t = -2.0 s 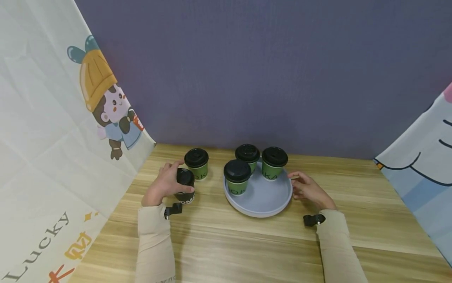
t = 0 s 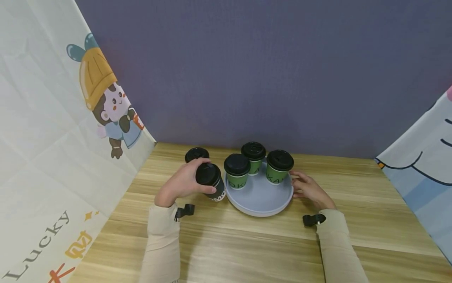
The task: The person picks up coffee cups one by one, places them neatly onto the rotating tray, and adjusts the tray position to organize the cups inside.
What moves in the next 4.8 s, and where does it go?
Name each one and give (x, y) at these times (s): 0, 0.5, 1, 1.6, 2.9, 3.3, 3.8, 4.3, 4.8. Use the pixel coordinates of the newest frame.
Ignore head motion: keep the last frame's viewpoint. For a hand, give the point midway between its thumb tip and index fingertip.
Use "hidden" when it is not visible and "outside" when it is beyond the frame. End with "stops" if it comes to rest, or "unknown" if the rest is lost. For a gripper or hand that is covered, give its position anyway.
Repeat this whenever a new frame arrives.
black coffee cup with lid: (211, 182) (217, 181) (223, 181) (233, 181) (241, 184) stops
left hand: (215, 175) (220, 175) (227, 176) (236, 177) (246, 180) (247, 182) (249, 182) (251, 180) (250, 177)

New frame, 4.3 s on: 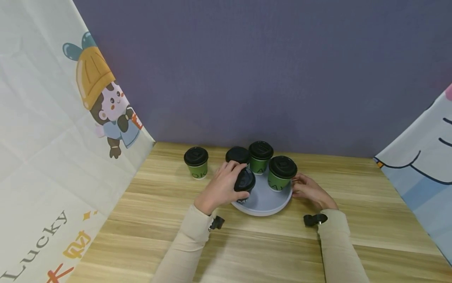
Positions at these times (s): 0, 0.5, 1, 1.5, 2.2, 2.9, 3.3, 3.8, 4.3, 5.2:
black coffee cup with lid: (243, 185) (242, 183) (231, 179) stops
green coffee cup with black lid: (197, 163) (197, 163) (197, 163) (197, 163) (195, 165) (196, 169) (196, 171) (197, 174) stops
left hand: (250, 180) (250, 177) (236, 153) (206, 154) (204, 161) (204, 163) (202, 162) (202, 164) stops
right hand: (294, 185) (293, 186) (294, 177) (293, 185) (291, 190) (290, 186) (290, 188) (290, 189) stops

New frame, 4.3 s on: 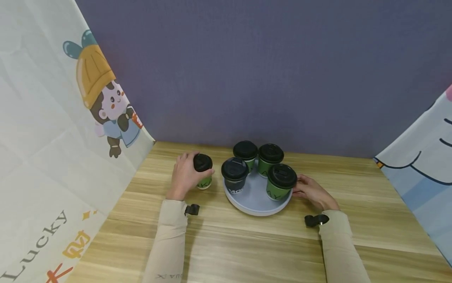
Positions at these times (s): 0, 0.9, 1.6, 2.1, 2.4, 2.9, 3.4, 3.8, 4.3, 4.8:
green coffee cup with black lid: (203, 171) (204, 171) (212, 176) (219, 177) (227, 180) (237, 182) (246, 184) (249, 186) (254, 184) (255, 185)
left hand: (207, 162) (210, 162) (218, 166) (227, 170) (235, 172) (246, 177) (256, 180) (261, 182) (266, 181) (267, 182)

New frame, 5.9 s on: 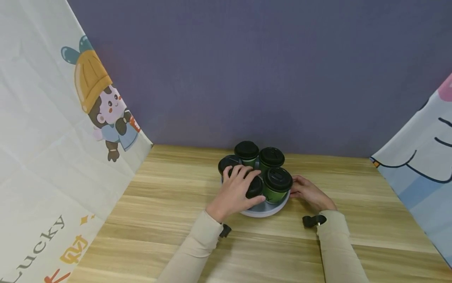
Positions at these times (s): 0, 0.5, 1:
left hand: (265, 186) (253, 175) (229, 161)

